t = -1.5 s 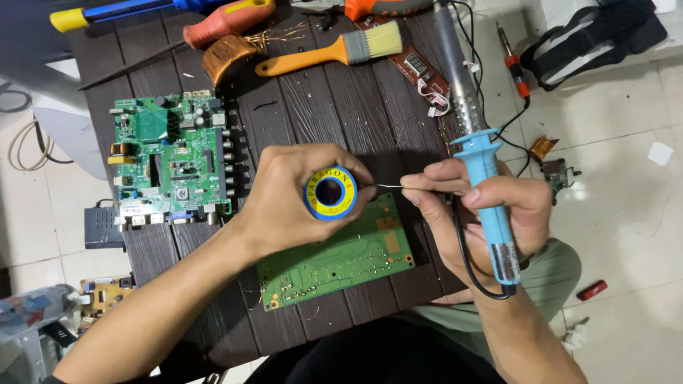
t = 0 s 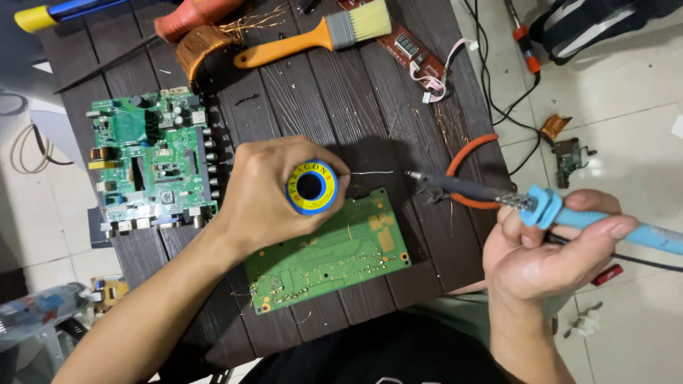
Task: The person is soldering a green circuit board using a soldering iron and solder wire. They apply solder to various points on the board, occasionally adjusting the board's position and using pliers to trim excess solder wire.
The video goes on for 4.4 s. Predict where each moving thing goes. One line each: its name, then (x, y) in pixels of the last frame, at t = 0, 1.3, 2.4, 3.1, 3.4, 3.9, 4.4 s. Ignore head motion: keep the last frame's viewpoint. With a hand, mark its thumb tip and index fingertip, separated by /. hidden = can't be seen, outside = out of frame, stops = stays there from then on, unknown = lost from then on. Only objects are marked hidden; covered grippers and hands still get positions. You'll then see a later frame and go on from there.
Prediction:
blue soldering iron: (542, 208) (508, 222) (501, 219) stops
blue and yellow solder spool: (311, 188) (334, 221) (339, 223) (337, 219) (343, 223) (346, 222) (350, 224)
left hand: (345, 180)/(343, 173) (336, 188)/(325, 204) (336, 190)/(324, 207) (332, 186)/(322, 203) (339, 194)/(325, 211) (344, 193)/(329, 211) (345, 194)/(334, 212)
right hand: (625, 223)/(567, 210) (576, 221)/(536, 226) (563, 214)/(527, 221) (568, 216)/(531, 223) (563, 216)/(529, 222) stops

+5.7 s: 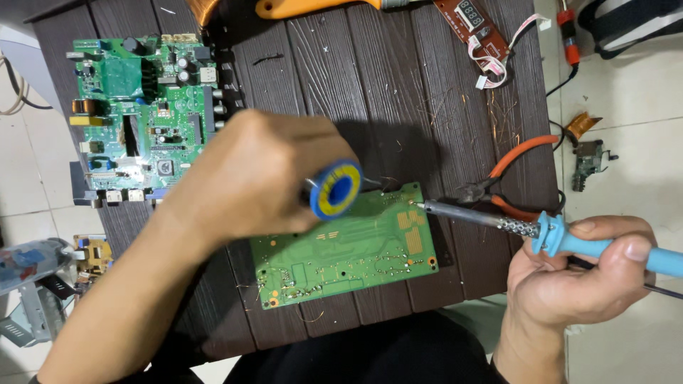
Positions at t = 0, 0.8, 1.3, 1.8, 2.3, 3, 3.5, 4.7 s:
blue soldering iron: (552, 234) (566, 233) (566, 236) (565, 238) (563, 236) (566, 237) (559, 235) (557, 232)
blue and yellow solder spool: (335, 190) (288, 112) stops
left hand: (324, 193)/(343, 169) (327, 174)/(335, 137) (393, 221)/(359, 238) (405, 210)/(381, 217) (404, 211)/(370, 227) (390, 214)/(355, 240) (391, 207)/(354, 237) (385, 207)/(353, 236)
right hand: (638, 243)/(578, 237) (660, 250)/(594, 238) (658, 252)/(595, 244) (655, 254)/(595, 245) (655, 251)/(593, 243) (657, 249)/(594, 243) (646, 247)/(588, 243) (641, 243)/(584, 241)

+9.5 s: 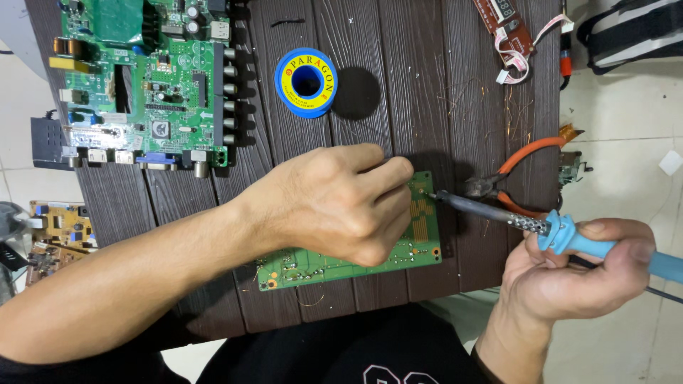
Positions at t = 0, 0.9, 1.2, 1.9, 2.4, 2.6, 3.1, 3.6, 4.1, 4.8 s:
blue soldering iron: (558, 231) (588, 233) (597, 246) (577, 245) (622, 251) (604, 233) (603, 237) (588, 228) (602, 239) (585, 238)
blue and yellow solder spool: (306, 81) (306, 81) (306, 81) (306, 81) (306, 81) (306, 81) (327, 108) (316, 112) (297, 95) (362, 217)
left hand: (403, 188)/(365, 219) (401, 170)/(364, 199) (403, 195)/(376, 211) (378, 251)/(398, 234) (256, 66)/(267, 90) (294, 121)/(289, 37) (330, 124)/(349, 102) (351, 123)/(353, 106) (331, 126)/(302, 90) (380, 231)/(405, 216)
right hand: (641, 247)/(585, 238) (669, 270)/(613, 244) outside/(617, 256) (659, 278)/(599, 252) outside/(646, 268) (616, 278)/(612, 254) (614, 284)/(603, 254) (605, 266)/(600, 237) (620, 281)/(614, 254) (616, 282)/(603, 248)

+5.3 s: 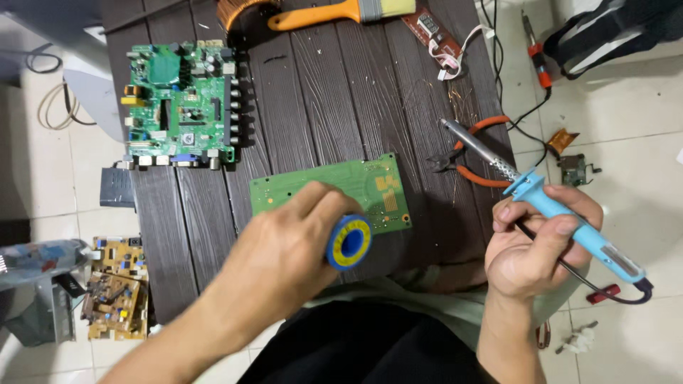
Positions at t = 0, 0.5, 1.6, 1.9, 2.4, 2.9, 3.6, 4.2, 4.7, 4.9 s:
blue soldering iron: (526, 187) (518, 191) (519, 238) (519, 242) (519, 243) (517, 242) (519, 239) (519, 238) (547, 225) (536, 219)
blue and yellow solder spool: (348, 242) (379, 281) (388, 265) (388, 261) (391, 258) (395, 257) (394, 257) (390, 255) (389, 266) (363, 252)
left hand: (335, 249)/(351, 216) (382, 240)/(373, 247) (373, 239)/(376, 248) (377, 234)/(375, 245) (378, 230)/(377, 244) (380, 235)/(377, 245) (372, 239)/(377, 244) (375, 231)/(374, 244) (379, 259)/(368, 247) (365, 267)/(356, 233)
right hand: (570, 216)/(551, 192) (561, 222)/(544, 201) (594, 235)/(549, 240) (596, 244)/(552, 243) (598, 247)/(552, 243) (591, 243)/(549, 243) (587, 237)/(549, 240) (592, 237)/(550, 241) (603, 229)/(569, 227) (605, 237)/(566, 221)

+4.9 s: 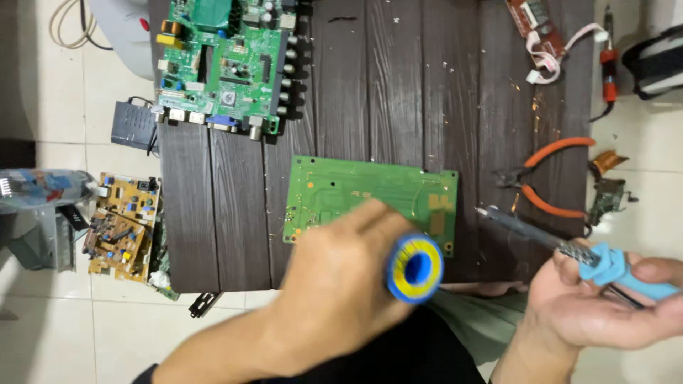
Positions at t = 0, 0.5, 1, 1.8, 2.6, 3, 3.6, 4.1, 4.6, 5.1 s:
blue soldering iron: (604, 263) (644, 251) (664, 250) (671, 244) (668, 242) (666, 243) (666, 244) outside (638, 125) (595, 138)
blue and yellow solder spool: (415, 269) (384, 74) (381, 53) stops
flat green circuit board: (371, 203) (371, 203) (371, 203) (425, 197) (428, 206) stops
thin copper wire strand: hidden hidden hidden hidden hidden (486, 101) (503, 92) (501, 164) (494, 172) (480, 178)
left hand: (411, 284)/(410, 246) (396, 113)/(379, 64) (377, 266)/(386, 133) (410, 271)/(414, 147) (439, 110)/(452, 89) (470, 92)/(472, 88) (481, 64)/(483, 70) (512, 139)/(516, 130) (518, 157)/(498, 145) (480, 149)/(454, 155)
right hand: outside/(638, 273) outside/(667, 266) outside/(679, 274) outside/(681, 270) outside outside/(682, 270) (682, 303)/(679, 269) (618, 219)/outside (527, 164)/(618, 186) (512, 182)/(579, 199)

